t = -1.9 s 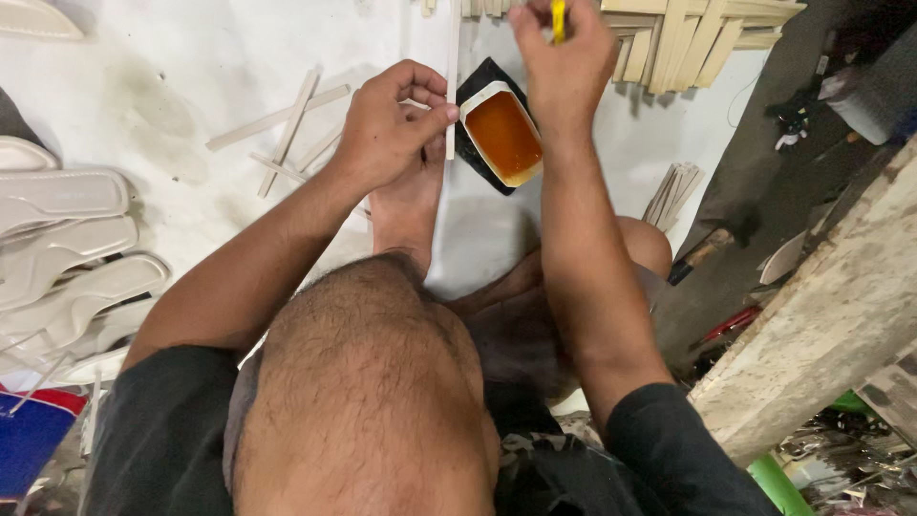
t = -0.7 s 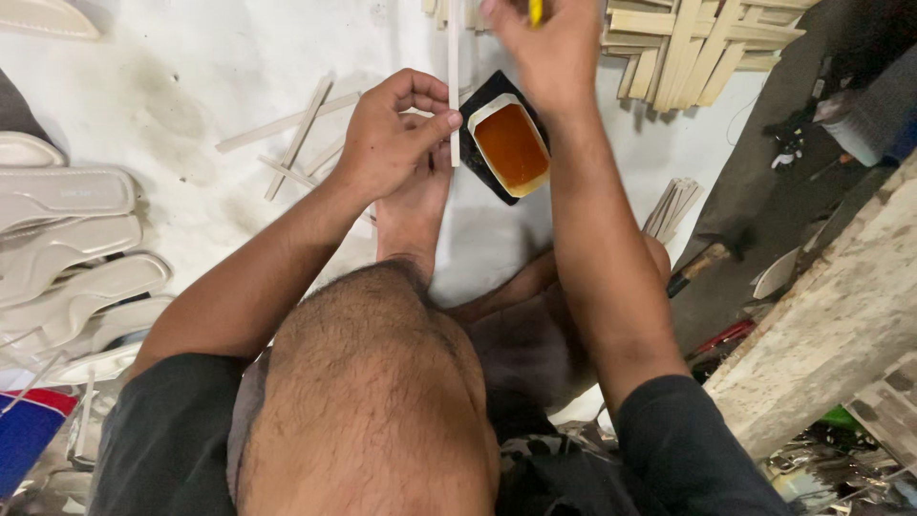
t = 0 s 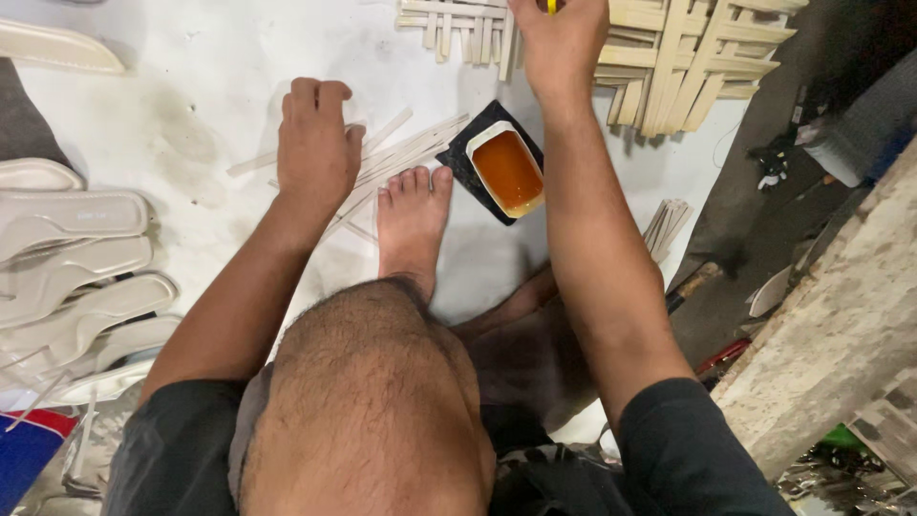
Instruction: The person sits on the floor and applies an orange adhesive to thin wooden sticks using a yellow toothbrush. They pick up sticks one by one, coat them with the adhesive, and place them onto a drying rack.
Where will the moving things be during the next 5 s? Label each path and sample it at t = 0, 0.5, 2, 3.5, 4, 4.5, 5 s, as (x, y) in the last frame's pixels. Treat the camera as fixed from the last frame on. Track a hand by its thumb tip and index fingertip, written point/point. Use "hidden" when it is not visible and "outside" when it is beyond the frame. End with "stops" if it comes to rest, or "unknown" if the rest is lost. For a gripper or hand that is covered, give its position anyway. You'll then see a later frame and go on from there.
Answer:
yellow toothbrush: (552, 6) (554, 50) (526, 136) (529, 135) (526, 184) (478, 198) (497, 180)
pair of thin pale sticks: hidden hidden (440, 211) (440, 202) (430, 207) (450, 150) (464, 117)
left hand: (358, 129)/(348, 93) (351, 137)/(351, 125) (467, 190)/(459, 170) (468, 174)/(468, 158) (460, 173)/(462, 161) (450, 109)/(450, 96) (476, 178)/(469, 179)
right hand: outside (551, 19)/(540, 26) (475, 179)/(476, 169) (518, 168)/(523, 150) (534, 191)/(539, 177) (470, 211)/(470, 204) (482, 201)/(474, 198)

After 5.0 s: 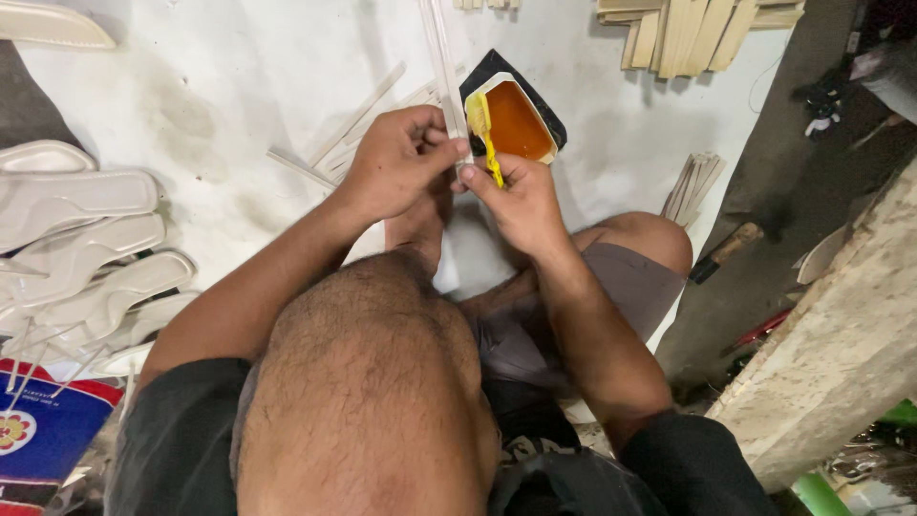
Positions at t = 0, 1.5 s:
pair of thin pale sticks: (446, 79) outside
left hand: (463, 144)/(457, 146) (414, 27)/(406, 9)

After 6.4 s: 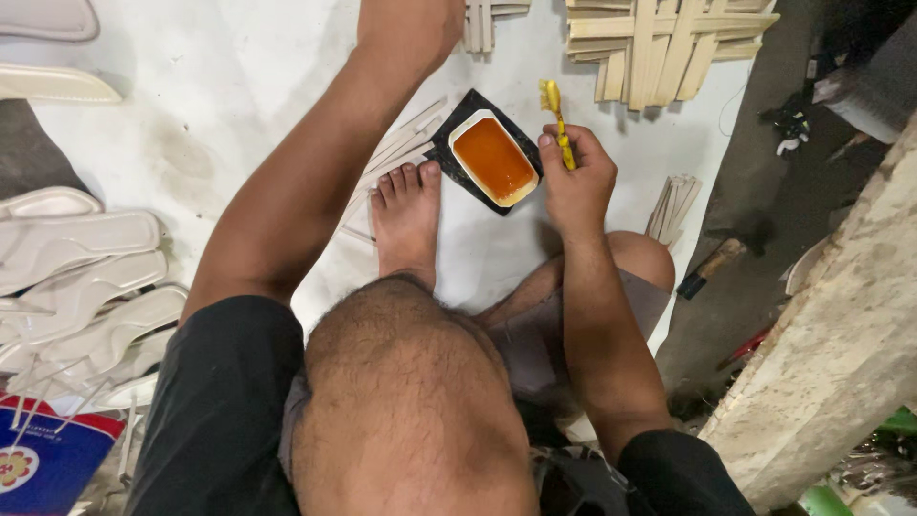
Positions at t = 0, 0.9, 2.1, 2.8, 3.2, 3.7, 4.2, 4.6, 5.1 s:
yellow toothbrush: (560, 126) (556, 123) (571, 125) (528, 135) (522, 135) (513, 161) (503, 180) (573, 135) (527, 146)
pair of thin pale sticks: hidden hidden (483, 190) (454, 195) (426, 193) (417, 192) (456, 120) (502, 76) (396, 64)
left hand: (448, 1)/(443, 11) (388, 151)/(384, 137) (386, 136)/(384, 123) (471, 179)/(466, 161) (451, 168)/(450, 149) (440, 160)/(443, 148) (451, 94)/(445, 83) (520, 141)/(519, 130) (440, 87)/(430, 93)
right hand: (547, 136)/(550, 131) (545, 135)/(547, 128) (517, 152)/(521, 150) (482, 171)/(486, 173) (526, 156)/(527, 138) (520, 165)/(519, 152) (482, 200)/(479, 192) (532, 167)/(528, 170) (539, 161)/(541, 144)

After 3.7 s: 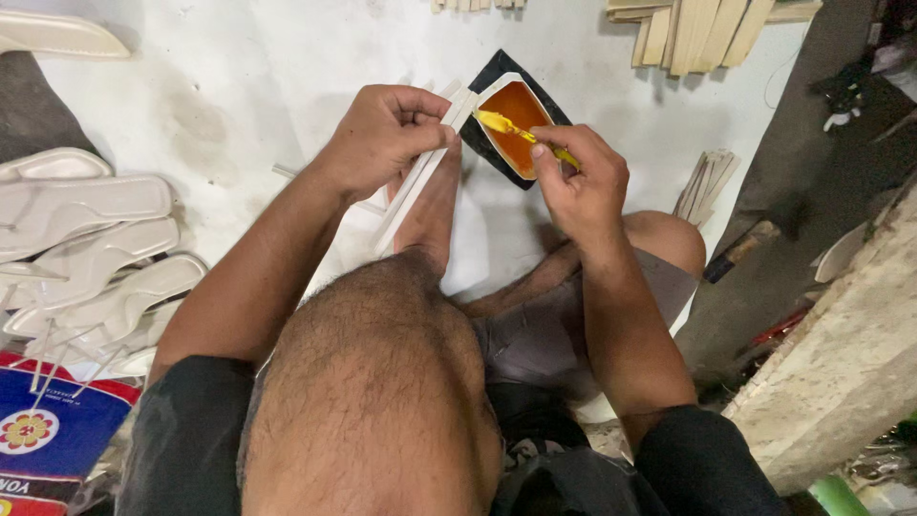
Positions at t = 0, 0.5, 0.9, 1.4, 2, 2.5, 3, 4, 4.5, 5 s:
yellow toothbrush: (529, 138) (517, 158) (594, 110) (545, 121) (544, 120) (541, 40) outside outside outside (506, 36)
pair of thin pale sticks: (426, 169) (468, 92) (520, 42) (404, 26) (413, 21) (475, 42) (349, 38) outside hidden hidden
left hand: (450, 135)/(454, 123) (464, 63)/(458, 50) (538, 115)/(536, 104) (452, 54)/(441, 61) (464, 61)/(459, 67) (494, 113)/(481, 93) (395, 80)/(382, 72) (431, 126)/(419, 97) (398, 142)/(395, 117) (431, 122)/(431, 103)
right hand: (537, 143)/(536, 127) (494, 179)/(491, 171) (549, 144)/(544, 148) (557, 139)/(561, 120) (560, 141)/(558, 121) (499, 89)/(504, 77) outside (464, 0)/outside outside (457, 101)/(463, 91)

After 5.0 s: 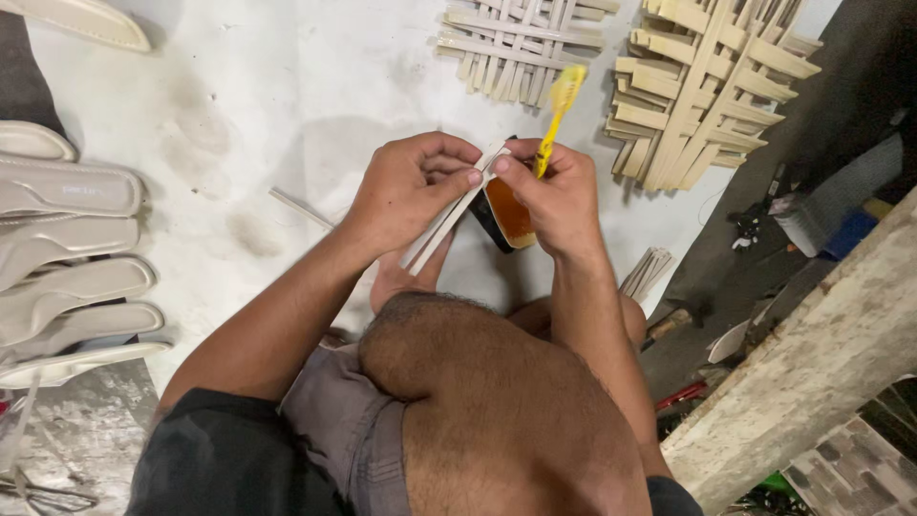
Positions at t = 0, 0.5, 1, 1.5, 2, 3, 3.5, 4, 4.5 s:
yellow toothbrush: (555, 125) (575, 134) (582, 131) (559, 208) (552, 280) (571, 226) (558, 192) (536, 214) (611, 214)
pair of thin pale sticks: (456, 209) (468, 215) (477, 211) (447, 207) (451, 233) (489, 219) (537, 121) (511, 119) (525, 123)
left hand: (480, 177)/(476, 159) (493, 192)/(489, 175) (498, 192)/(495, 175) (475, 183)/(477, 163) (484, 205)/(489, 188) (517, 187)/(518, 169) (522, 186)/(520, 173) (506, 173)/(499, 169) (516, 185)/(508, 180)
right hand: (499, 164)/(501, 154) (513, 168)/(515, 154) (514, 171)/(521, 164) (560, 217)/(568, 202) (560, 287)/(560, 275) (540, 235)/(541, 220) (516, 211)/(503, 212) (551, 226)/(557, 211) (556, 215)/(566, 196)

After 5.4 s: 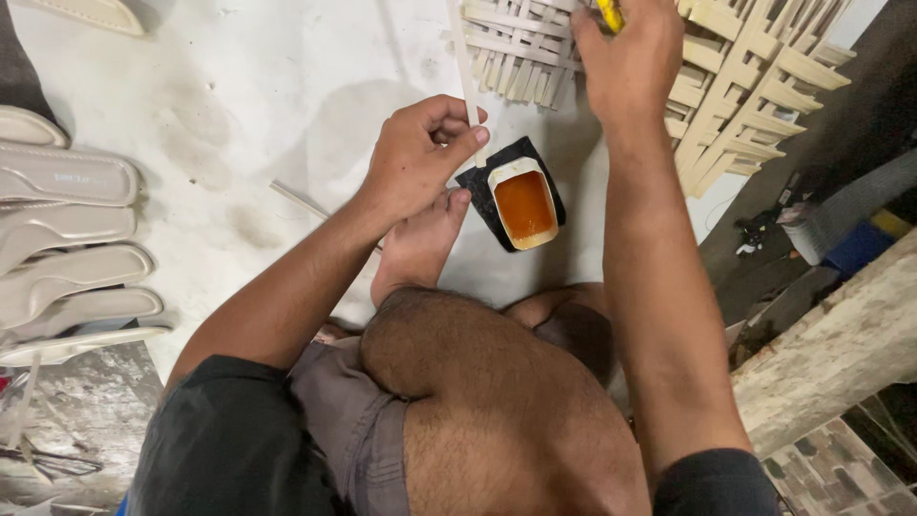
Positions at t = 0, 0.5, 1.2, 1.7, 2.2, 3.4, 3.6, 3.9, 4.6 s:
yellow toothbrush: (606, 9) (614, 29) (555, 85) (591, 149) (611, 150) (544, 173) (552, 183) stops
pair of thin pale sticks: hidden hidden hidden (482, 218) (493, 224) (450, 226) (448, 221) (452, 229) (513, 105)
left hand: (483, 133)/(481, 122) (472, 166)/(466, 134) (430, 189)/(429, 172) (495, 213)/(493, 188) (502, 216)/(505, 202) (487, 200)/(494, 174) (485, 189)/(490, 167) (490, 194)/(495, 171) (520, 156)/(523, 133)
right hand: (573, 16)/(589, 0) (581, 43)/(586, 30) (543, 97)/(554, 89) (518, 181)/(523, 170) (537, 187)/(540, 176) (560, 195)/(564, 178) (565, 198)/(567, 182) (566, 195)/(569, 179) (505, 207)/(497, 209)

